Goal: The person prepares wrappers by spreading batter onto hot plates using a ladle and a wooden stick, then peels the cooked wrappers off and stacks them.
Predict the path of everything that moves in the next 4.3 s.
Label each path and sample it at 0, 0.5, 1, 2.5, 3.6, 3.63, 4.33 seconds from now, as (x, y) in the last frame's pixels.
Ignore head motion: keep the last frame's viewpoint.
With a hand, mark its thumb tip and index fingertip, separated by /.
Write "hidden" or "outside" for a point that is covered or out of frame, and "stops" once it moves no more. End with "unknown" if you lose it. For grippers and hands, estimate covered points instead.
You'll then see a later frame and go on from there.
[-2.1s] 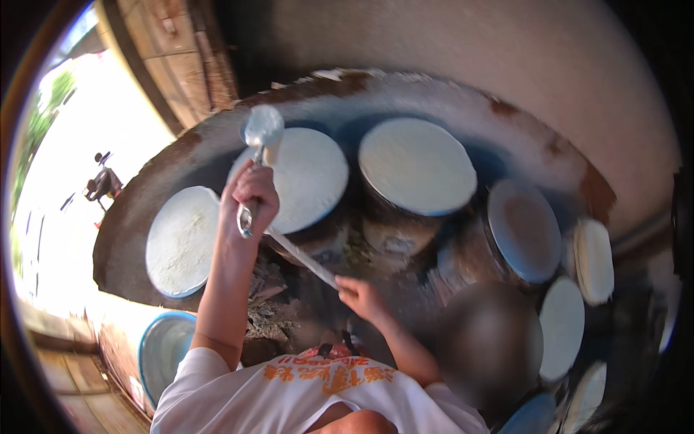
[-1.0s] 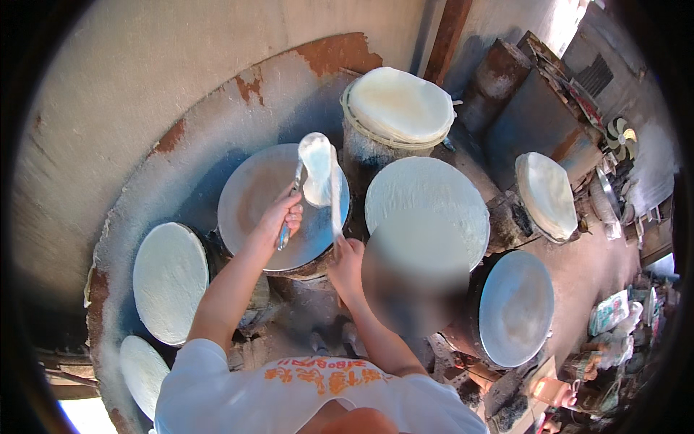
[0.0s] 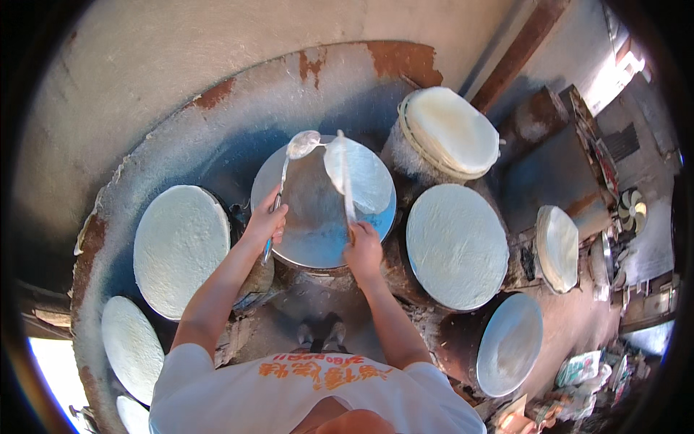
metal ladle: (282, 182) (267, 193) (287, 211) (289, 272) (199, 287) (198, 287) (258, 262)
flat wooden spreading stick: (348, 195) (333, 177) (348, 164) (334, 196) (305, 275) (311, 273) (375, 243)
left hand: (288, 211)/(282, 188) (284, 234)/(269, 211) (305, 258)/(287, 236) (310, 335)/(292, 312) (227, 343)/(206, 303) (223, 342)/(202, 303) (270, 324)/(257, 282)
right hand: (358, 240)/(355, 223) (361, 216)/(353, 203) (379, 197)/(368, 186) (386, 214)/(372, 208) (306, 299)/(309, 290) (310, 298)/(314, 290) (382, 262)/(381, 251)

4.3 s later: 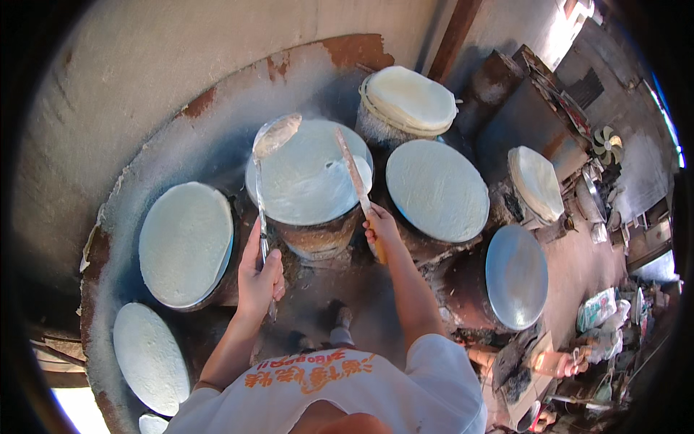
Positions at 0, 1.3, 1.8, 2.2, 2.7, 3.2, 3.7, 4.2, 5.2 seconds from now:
metal ladle: (260, 195) (305, 158) (322, 196) (319, 190) (548, 277) (537, 295) (536, 268) (526, 257) (524, 256)
flat wooden spreading stick: (360, 195) (355, 171) (331, 197) (337, 221) (526, 293) (520, 317) (538, 301) (533, 290) (522, 265)
left hand: (278, 251)/(262, 217) (310, 163)/(308, 159) (329, 200)/(326, 199) (310, 199)/(313, 221) (534, 281)/(527, 297) (535, 304)/(531, 293) (534, 278)/(533, 265) (520, 271)/(522, 256) (522, 285)/(515, 264)
right hand: (370, 210)/(367, 202) (379, 204)/(377, 192) (349, 233)/(345, 226) (359, 240)/(358, 226) (505, 328)/(515, 318) (502, 333)/(510, 326) (519, 325)/(527, 318) (513, 318)/(520, 309) (522, 297)/(522, 288)

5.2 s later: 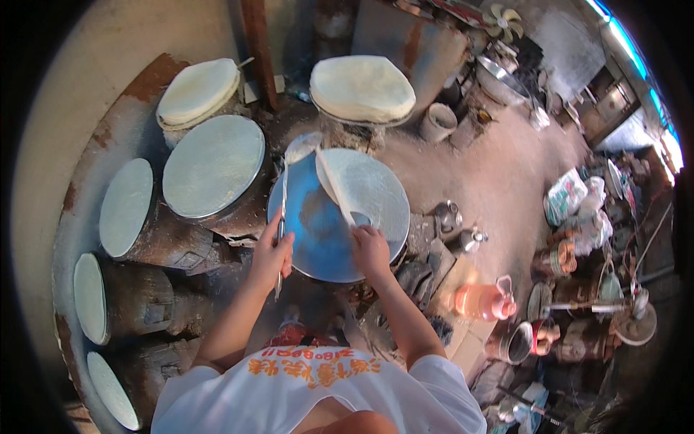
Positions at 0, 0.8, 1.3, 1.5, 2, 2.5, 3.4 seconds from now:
metal ladle: (285, 197) (274, 205) (255, 209) (260, 207) (241, 225) (268, 213) (147, 234)
flat wooden spreading stick: (339, 201) (335, 195) (320, 229) (340, 189) (337, 241) (364, 228) (298, 284)
left hand: (294, 237)/(284, 211) (289, 244)/(271, 217) (272, 251)/(253, 225) (277, 246)/(259, 219) (254, 272)/(238, 242) (264, 254)/(264, 225) (155, 296)/(152, 254)
right hand: (360, 240)/(356, 230) (372, 235)/(364, 227) (367, 257)/(357, 252) (377, 229)/(367, 219) (400, 256)/(390, 250) (405, 261)/(395, 250) (287, 304)/(291, 299)

